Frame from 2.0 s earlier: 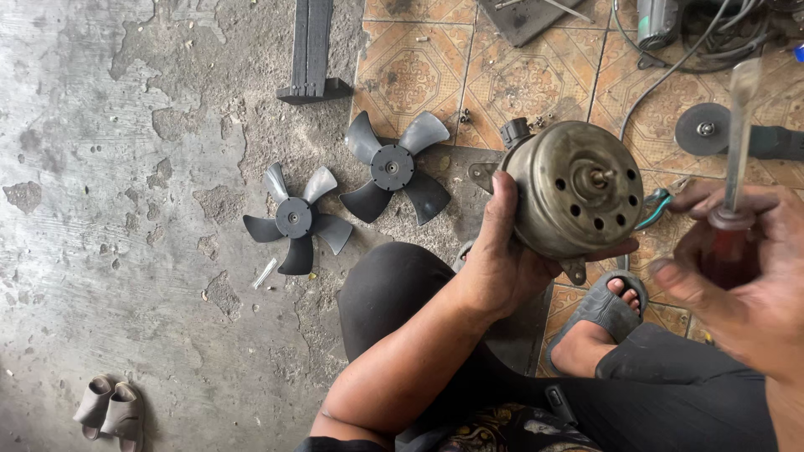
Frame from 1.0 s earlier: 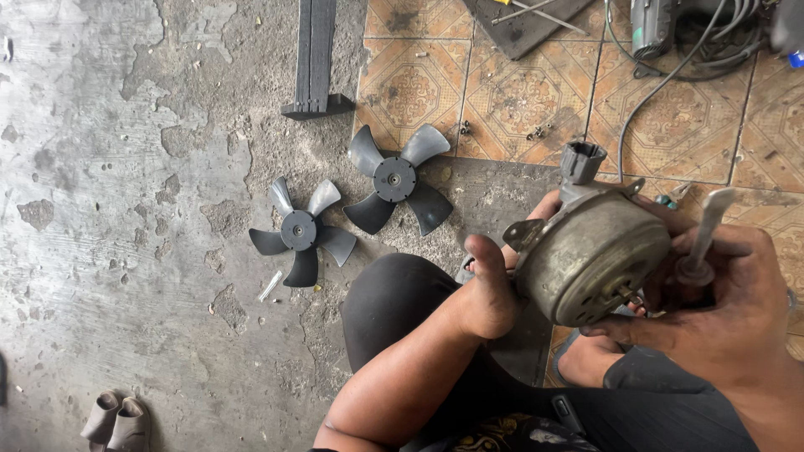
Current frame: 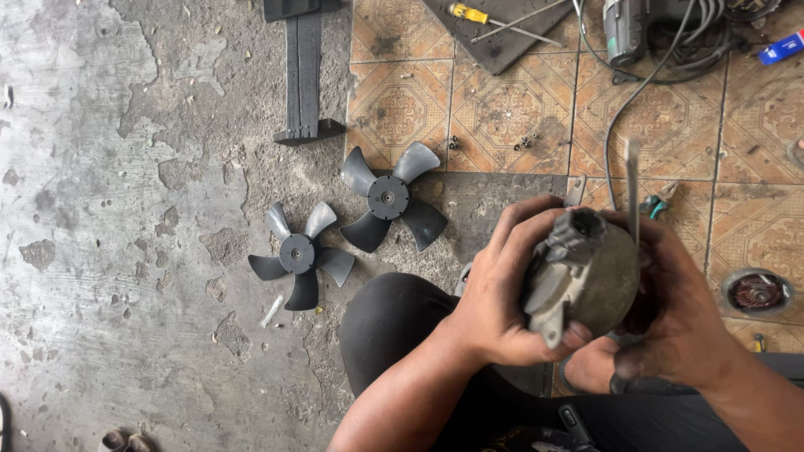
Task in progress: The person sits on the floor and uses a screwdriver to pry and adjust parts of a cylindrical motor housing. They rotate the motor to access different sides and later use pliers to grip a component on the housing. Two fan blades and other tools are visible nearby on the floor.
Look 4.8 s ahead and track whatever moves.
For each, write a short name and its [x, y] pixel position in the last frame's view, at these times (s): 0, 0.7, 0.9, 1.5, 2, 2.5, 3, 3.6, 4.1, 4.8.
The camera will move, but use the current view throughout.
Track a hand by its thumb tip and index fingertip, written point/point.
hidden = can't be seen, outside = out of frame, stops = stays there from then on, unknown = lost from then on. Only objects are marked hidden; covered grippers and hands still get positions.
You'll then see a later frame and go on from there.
cylindrical metal fan motor: [583, 276] [613, 279] [645, 283] [655, 302] [636, 310] [612, 308] [595, 295] [576, 247] [412, 185] [482, 210]
red-handled flathead screwdriver: [634, 239] [603, 189] [590, 174] [568, 196] [569, 216] [571, 220] [563, 208] [643, 216] [736, 223] [664, 245]
left hand: [582, 343]/[554, 219] [624, 367]/[550, 211] [619, 383]/[559, 225] [568, 321]/[533, 216] [571, 299]/[539, 234] [550, 264]/[514, 242] [537, 246]/[508, 216] [633, 299]/[550, 190] [377, 208]/[413, 136] [402, 213]/[483, 162]
right hand: [638, 370]/[615, 222] [669, 289]/[594, 250] [683, 286]/[603, 246] [692, 301]/[606, 250] [679, 303]/[590, 248] [690, 304]/[587, 243] [670, 291]/[575, 232] [641, 278]/[623, 218] [689, 302]/[668, 227] [694, 285]/[710, 252]

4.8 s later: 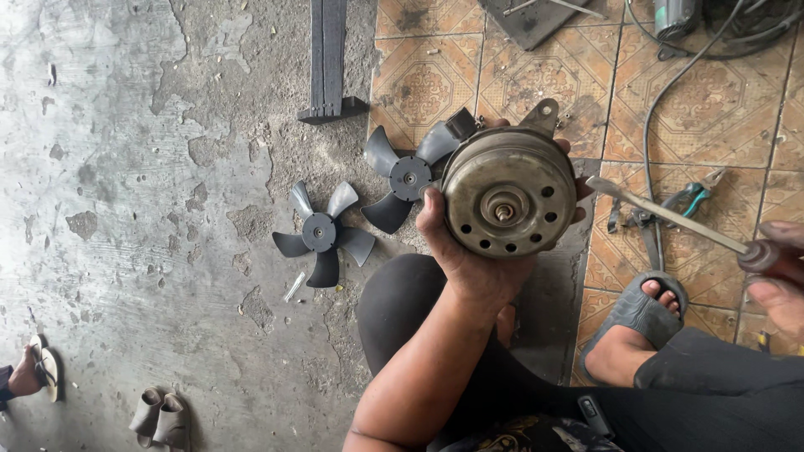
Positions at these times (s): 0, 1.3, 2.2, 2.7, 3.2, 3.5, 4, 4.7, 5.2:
cylindrical metal fan motor: [509, 193] [567, 298] [557, 260] [575, 245] [575, 239] [561, 255] [554, 280] [547, 289] [548, 292]
red-handled flathead screwdriver: [716, 237] [731, 311] [720, 283] [727, 273] [713, 269] [667, 265] [652, 281] [659, 297] [661, 305]
left hand: [423, 195]/[511, 142] [492, 312]/[592, 241] [479, 249]/[570, 198] [523, 254]/[555, 188] [570, 270]/[554, 187] [592, 332]/[542, 181] [580, 343]/[563, 215] [568, 344]/[556, 237] [565, 356]/[553, 248]
right hand: [750, 283]/[772, 247] [743, 312]/[728, 301] [773, 299]/[747, 285] [760, 292]/[734, 288] [749, 295]/[714, 290] [712, 295]/[701, 304] [663, 319]/[662, 324] [674, 338]/[675, 345] [680, 351]/[676, 325]

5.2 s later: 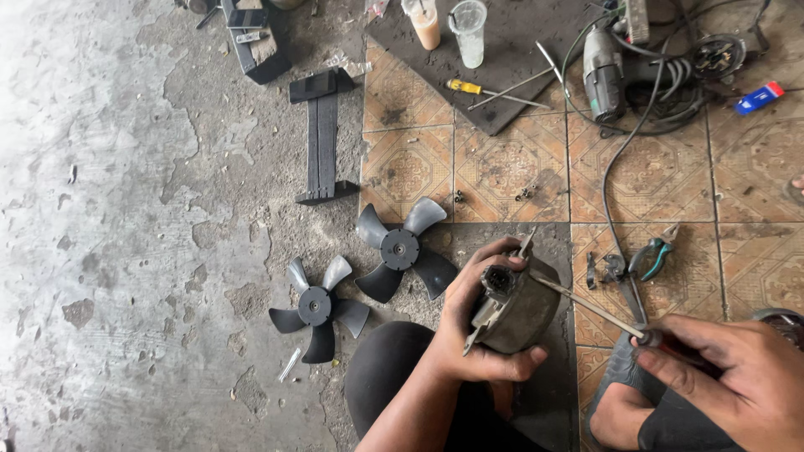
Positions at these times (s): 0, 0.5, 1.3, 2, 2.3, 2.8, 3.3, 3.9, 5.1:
cylindrical metal fan motor: [515, 305] [512, 303] [525, 307] [523, 310] [525, 313] [514, 311] [510, 306] [507, 276] [497, 279]
red-handled flathead screwdriver: [622, 325] [619, 328] [670, 337] [672, 342] [664, 346] [640, 341] [630, 337] [622, 304] [623, 311]
left hand: [534, 358]/[515, 269] [531, 350]/[509, 267] [526, 370]/[533, 272] [519, 373]/[531, 280] [533, 372]/[531, 276] [527, 364]/[513, 273] [519, 357]/[507, 271] [519, 331]/[479, 240] [484, 310]/[463, 245]
right hand: [642, 364]/[637, 343] [644, 362]/[645, 333] [672, 383]/[662, 359] [668, 381]/[662, 357] [668, 383]/[661, 358] [664, 382]/[651, 356] [651, 378]/[652, 350] [648, 327]/[633, 328] [631, 343]/[644, 351]

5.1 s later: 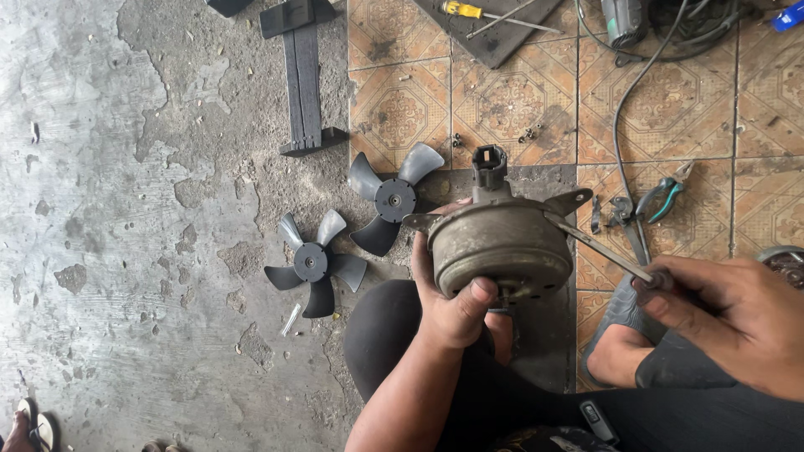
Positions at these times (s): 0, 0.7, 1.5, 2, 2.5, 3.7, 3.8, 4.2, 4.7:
cylindrical metal fan motor: [499, 249] [500, 269] [504, 292] [505, 291] [505, 283] [499, 267] [501, 273] [501, 278] [495, 280]
red-handled flathead screwdriver: [634, 269] [637, 285] [641, 298] [639, 294] [632, 288] [639, 276] [639, 280] [634, 284] [625, 282]
left hand: [486, 288]/[459, 209] [485, 326]/[415, 232] [517, 353]/[408, 266] [512, 354]/[409, 269] [510, 347]/[417, 251] [498, 329]/[426, 233] [499, 340]/[422, 241] [496, 343]/[413, 248] [492, 343]/[417, 247]
right hand: [643, 303]/[654, 309] [647, 317]/[650, 320] [645, 324]/[634, 315] [641, 315]/[638, 309] [635, 309]/[647, 320] [643, 300]/[667, 319] [644, 304]/[657, 318] [636, 306]/[637, 314] [624, 300]/[647, 316]

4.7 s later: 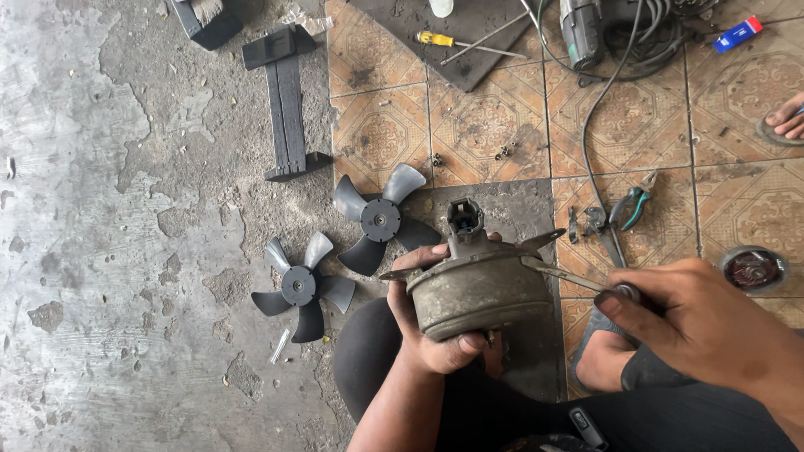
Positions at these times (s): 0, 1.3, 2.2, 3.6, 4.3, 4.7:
cylindrical metal fan motor: [479, 290] [481, 284] [480, 273] [465, 260] [464, 254] [474, 248]
red-handled flathead screwdriver: [603, 289] [601, 284] [595, 272] [559, 253] [552, 247] [565, 244]
left hand: [478, 353]/[402, 261] [478, 342]/[420, 258] [481, 315]/[427, 244] [466, 280]/[416, 250] [461, 274]/[423, 246] [465, 266]/[419, 240]
right hand: [602, 306]/[626, 321] [598, 297]/[613, 315] [583, 287]/[620, 308] [553, 262]/[574, 270] [545, 259]/[569, 263] [561, 254]/[580, 262]

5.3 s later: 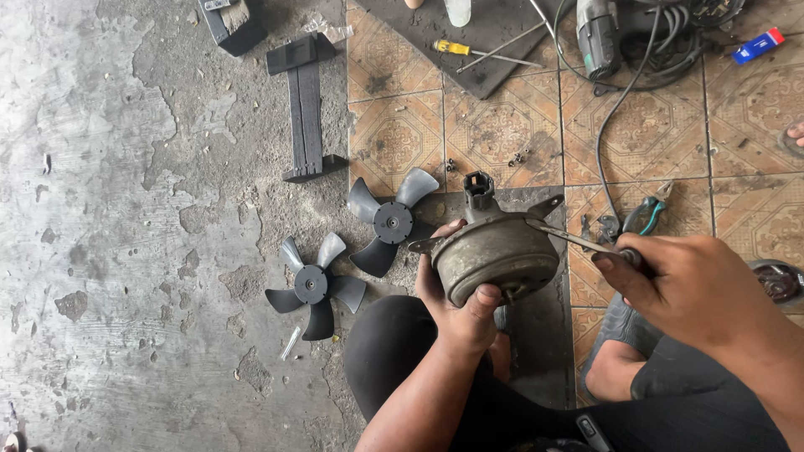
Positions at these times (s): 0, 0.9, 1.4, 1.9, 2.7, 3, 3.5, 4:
cylindrical metal fan motor: [494, 256] [498, 253] [488, 258] [488, 261] [482, 256] [477, 274] [477, 281] [476, 258]
red-handled flathead screwdriver: [608, 251] [607, 245] [587, 250] [586, 257] [579, 254] [594, 266] [595, 267] [579, 247]
left hand: [492, 293]/[455, 226] [511, 289]/[459, 230] [491, 285]/[423, 254] [487, 293]/[421, 261] [479, 287]/[418, 255] [464, 328]/[398, 265] [465, 344]/[399, 271] [460, 308]/[402, 262]
right hand: [588, 266]/[632, 277] [590, 258]/[628, 275] [572, 260]/[610, 270] [575, 269]/[595, 248] [565, 263]/[596, 276] [578, 282]/[627, 284] [586, 281]/[623, 278] [566, 257]/[606, 263]

